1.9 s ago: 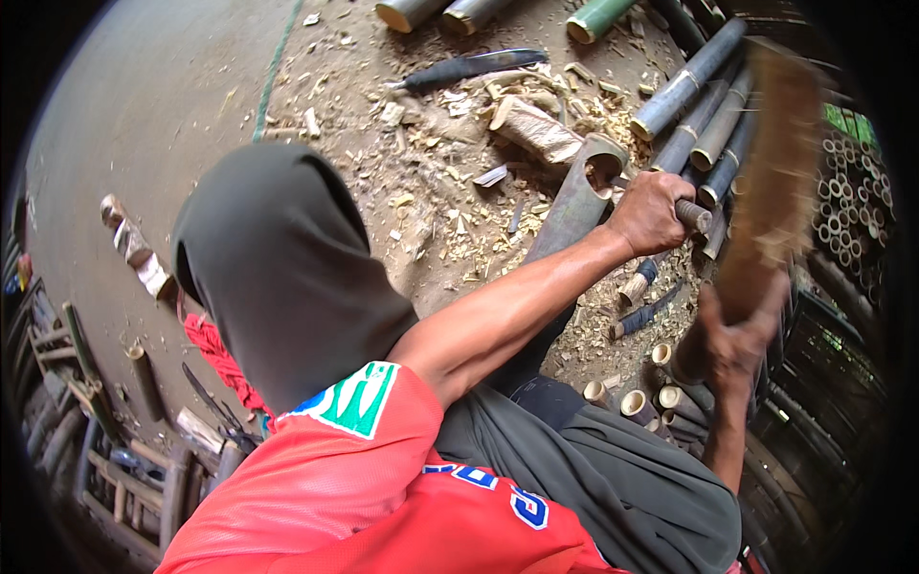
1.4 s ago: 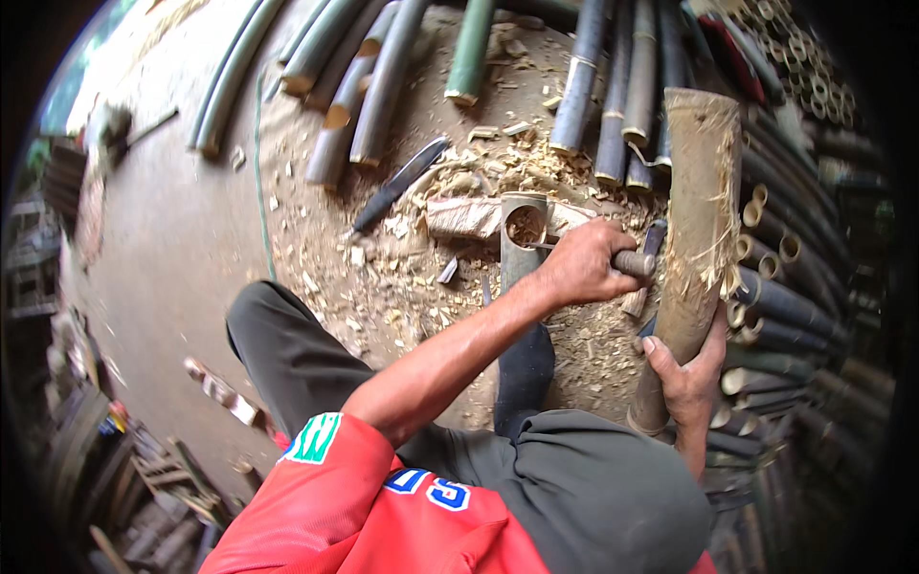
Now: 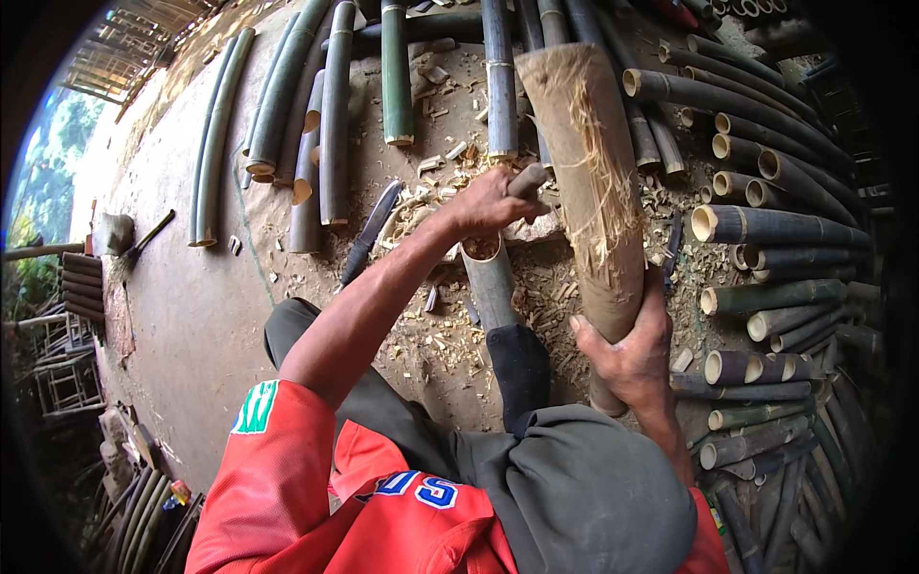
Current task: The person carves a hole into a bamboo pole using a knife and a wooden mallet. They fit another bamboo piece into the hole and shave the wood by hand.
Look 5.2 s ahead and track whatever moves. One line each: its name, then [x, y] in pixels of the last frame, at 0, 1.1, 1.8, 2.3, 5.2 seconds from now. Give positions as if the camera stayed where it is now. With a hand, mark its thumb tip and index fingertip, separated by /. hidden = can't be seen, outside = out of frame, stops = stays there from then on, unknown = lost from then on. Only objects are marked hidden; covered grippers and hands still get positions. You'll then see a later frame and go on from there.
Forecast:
frayed bamboo mallet: [603, 230] [584, 364] stops
narrow metal chisel: [510, 191] hidden [426, 336] stops
long dark bamboo pole: [783, 227] [810, 225] [766, 278] [738, 273] outside
left hand: [542, 212]/[529, 210] [427, 282]/[421, 265] [472, 327]/[476, 299] [401, 362]/[397, 292] [627, 212]/[572, 93]
right hand: [581, 320]/[621, 263] [722, 202]/[706, 204] [615, 303]/[600, 287] [735, 257]/[710, 243] unknown

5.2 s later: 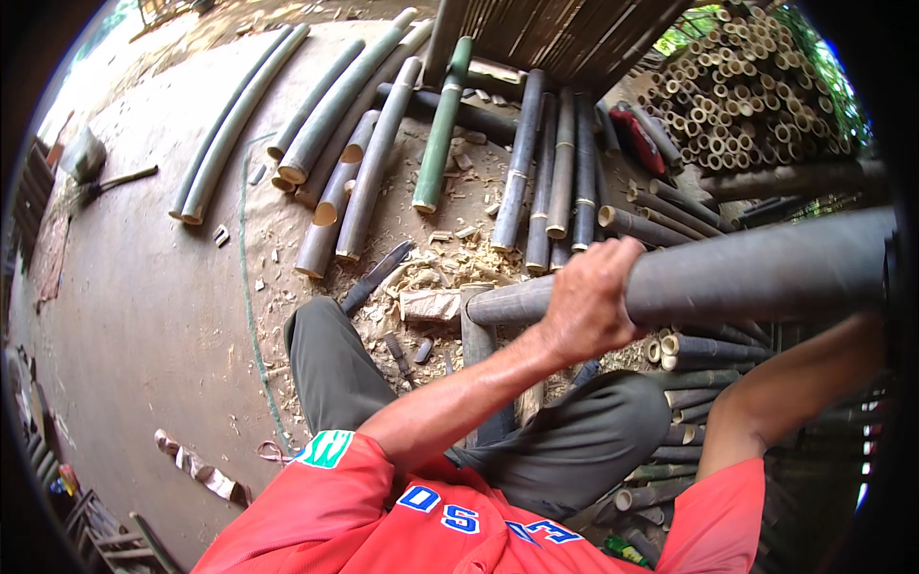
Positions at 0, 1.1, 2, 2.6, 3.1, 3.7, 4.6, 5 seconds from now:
long dark bamboo pole: [689, 280] [710, 190] [594, 289] [522, 264] [530, 252] [506, 249] [623, 118] [756, 231]
curved knife with wrapped wooden handle: [557, 323] [557, 323] [557, 323] [550, 320] [483, 370] [579, 343] hidden hidden
left hand: [634, 311]/[634, 258] [643, 326]/[633, 219] [599, 333]/[585, 229] [545, 332]/[553, 259] [556, 325]/[556, 253] [538, 331]/[545, 260] [542, 337]/[558, 269] [552, 345]/[558, 276]

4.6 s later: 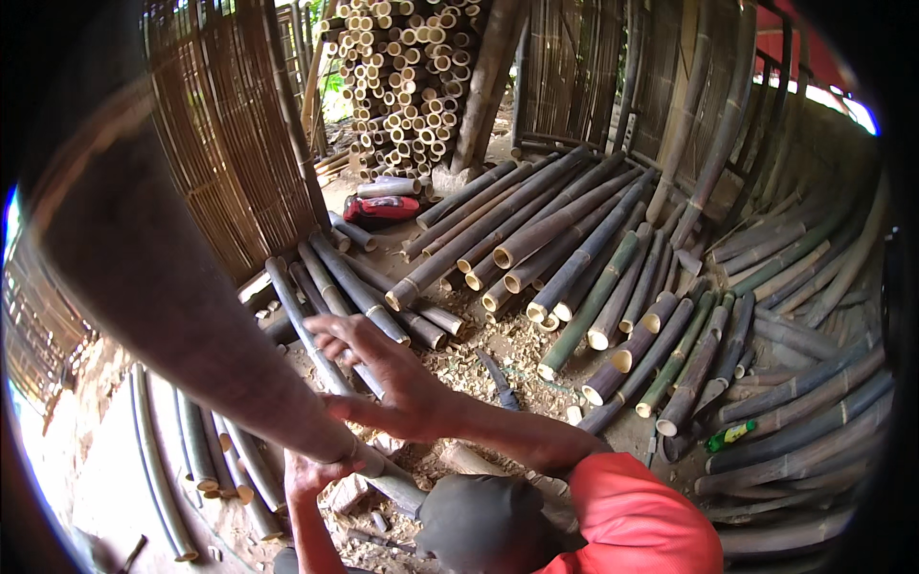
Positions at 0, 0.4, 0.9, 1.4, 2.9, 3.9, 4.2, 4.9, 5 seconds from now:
long dark bamboo pole: [201, 330] [393, 211] [455, 253] [463, 339] [410, 332] [441, 347] [432, 311] [432, 280] [432, 280]
left hand: [359, 466]/[331, 411] [374, 462]/[342, 412] [380, 443]/[346, 406] [396, 435]/[361, 399] [278, 532]/[252, 504] [326, 516]/[302, 487] [346, 429]/[331, 412] [288, 373]/[282, 372] [253, 387]/[248, 384]
right hand: [327, 413]/[320, 324] [268, 416]/[269, 335] [299, 390]/[284, 304] [328, 349]/[358, 239] [394, 286]/[381, 292] [472, 289]/[460, 296] [465, 281]/[463, 284] [529, 457]/[529, 441] [541, 487]/[537, 469]

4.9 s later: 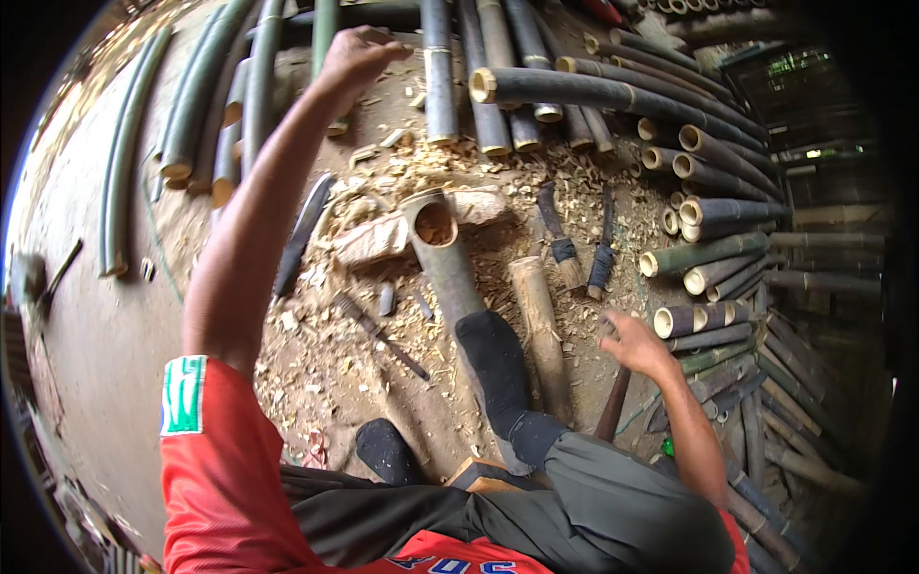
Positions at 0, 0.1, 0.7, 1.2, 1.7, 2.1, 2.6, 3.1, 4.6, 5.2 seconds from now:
bamboo section with carved holes: [462, 304] [462, 304] [462, 304] [671, 246] [667, 81] [556, 198] [461, 255] [434, 271] [455, 311] [454, 315]
left hand: [416, 52]/[400, 49] [360, 36]/[345, 35] [242, 393]/[228, 367] [142, 257]/[226, 193] [265, 174]/[292, 170] [511, 312]/[469, 200] [495, 278]/[459, 263] [431, 260]/[397, 240] [467, 281]/[434, 282] [462, 281]/[430, 287]
right hand: [601, 342]/[606, 323] [583, 377]/[586, 354] [582, 411]/[591, 379] [768, 326]/[817, 299] unknown

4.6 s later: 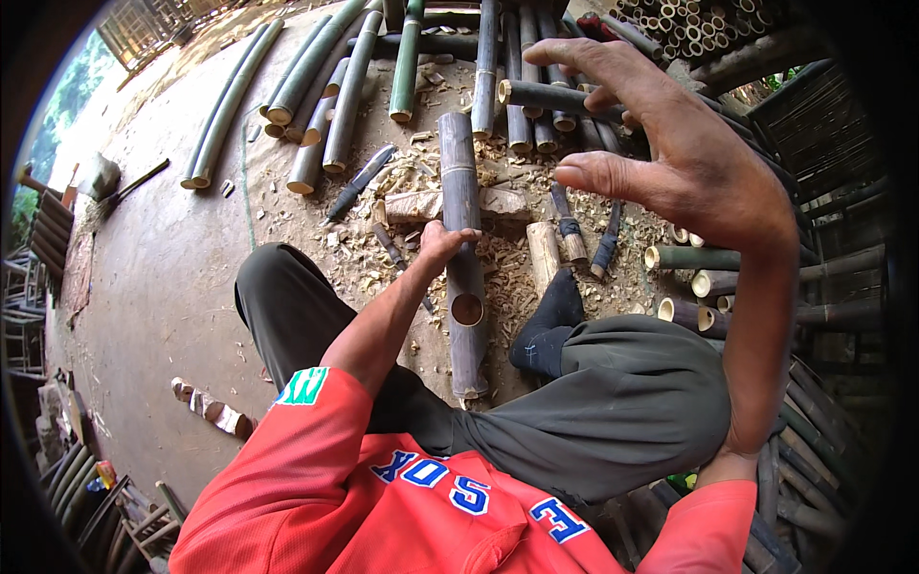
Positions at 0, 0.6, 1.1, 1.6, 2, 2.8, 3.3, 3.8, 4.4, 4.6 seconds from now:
frayed bamboo mallet: [544, 258] [544, 258] [544, 258] [544, 258] [544, 258] [560, 307] [577, 239] [562, 202] [508, 154] [504, 113]
bamboo section with carved holes: [462, 255] [460, 254] [464, 257] [453, 249] [459, 229] stops
large black-handled knife: [360, 182] [360, 182] [360, 182] [360, 182] [360, 182] [400, 158] [427, 193] stops
left hand: [477, 235]/[451, 240] [473, 234]/[447, 242] [476, 234]/[446, 241] [476, 236]/[459, 239] [427, 219]/[411, 213] [378, 172]/[372, 180] [416, 190]/[385, 197] [415, 191]/[386, 197] [416, 199]/[390, 200] [412, 199]/[383, 199]
right hand: [566, 174]/[536, 54] [558, 184]/[517, 59] [591, 209]/[560, 90] [559, 159]/[544, 95] [554, 209]/[564, 198] [549, 339]/[565, 322] [571, 272]/[565, 271] [559, 244]/[555, 236] [522, 200]/[532, 166] [527, 146]/[526, 118]

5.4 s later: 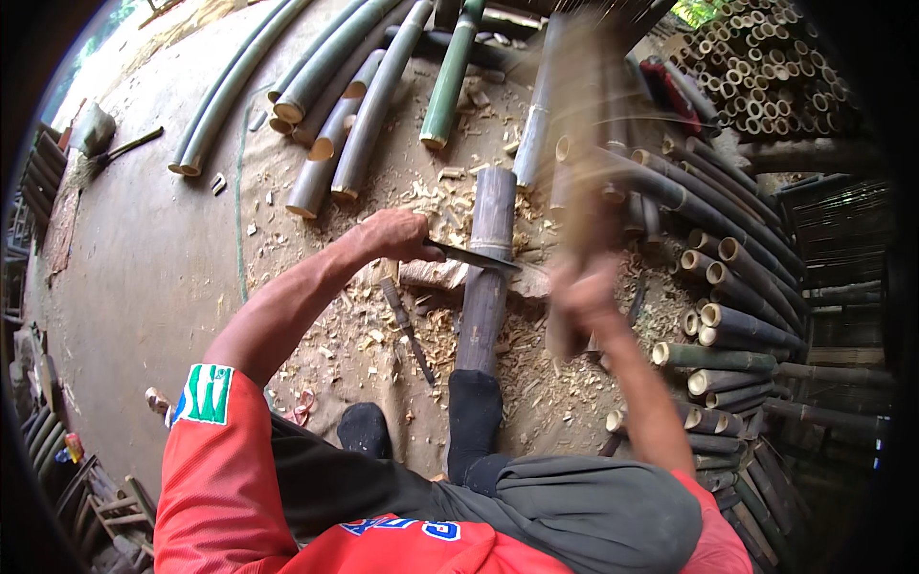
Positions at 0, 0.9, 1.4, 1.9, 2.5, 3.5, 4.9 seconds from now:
frayed bamboo mallet: [583, 194] [576, 270] [589, 237] [616, 258] [576, 277] [532, 332] [504, 365]
large black-handled knife: [457, 254] [451, 254] [443, 259] [463, 266] [438, 315] [448, 311] [436, 303]
left hand: [436, 262]/[402, 254] [440, 263]/[400, 256] [411, 271]/[398, 262] [417, 267]/[411, 257] [403, 321]/[396, 304] [392, 310]/[392, 306] [390, 299]/[388, 296]
right hand: [561, 267]/[581, 234] [564, 333]/[579, 255] [576, 310]/[574, 267] [617, 320]/[595, 301] [577, 326]/[574, 314] [566, 324]/[558, 303] [545, 347]/[537, 333]

